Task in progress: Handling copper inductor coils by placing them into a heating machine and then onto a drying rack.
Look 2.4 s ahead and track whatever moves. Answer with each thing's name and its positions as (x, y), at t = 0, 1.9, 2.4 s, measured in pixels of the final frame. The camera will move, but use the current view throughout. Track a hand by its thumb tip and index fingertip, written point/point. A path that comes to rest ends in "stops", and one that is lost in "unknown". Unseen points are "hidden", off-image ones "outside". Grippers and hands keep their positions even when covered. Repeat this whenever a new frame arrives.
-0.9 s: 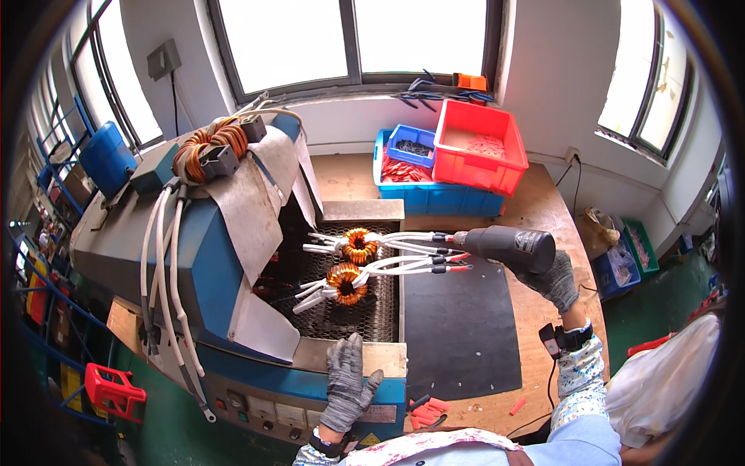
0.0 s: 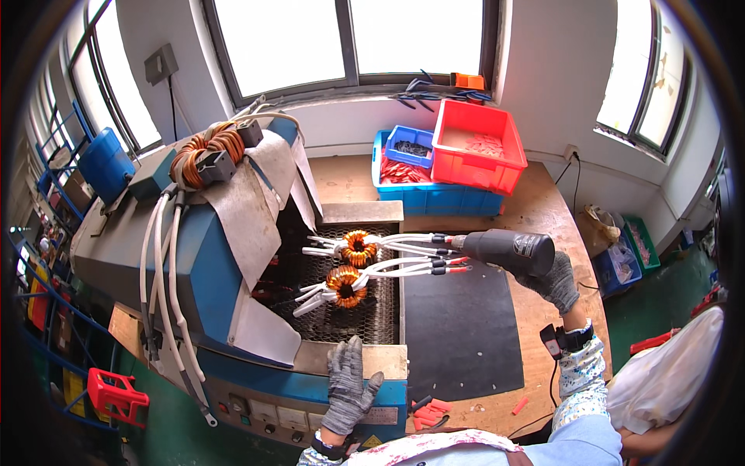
black heat gun: (510, 250) (523, 287) (514, 296)
left hand: (383, 374)/(357, 342) (328, 387)/(295, 365) (235, 411)/(221, 401)
right hand: (516, 277)/(529, 261) (527, 311)/(532, 299) (487, 342)/(485, 338)

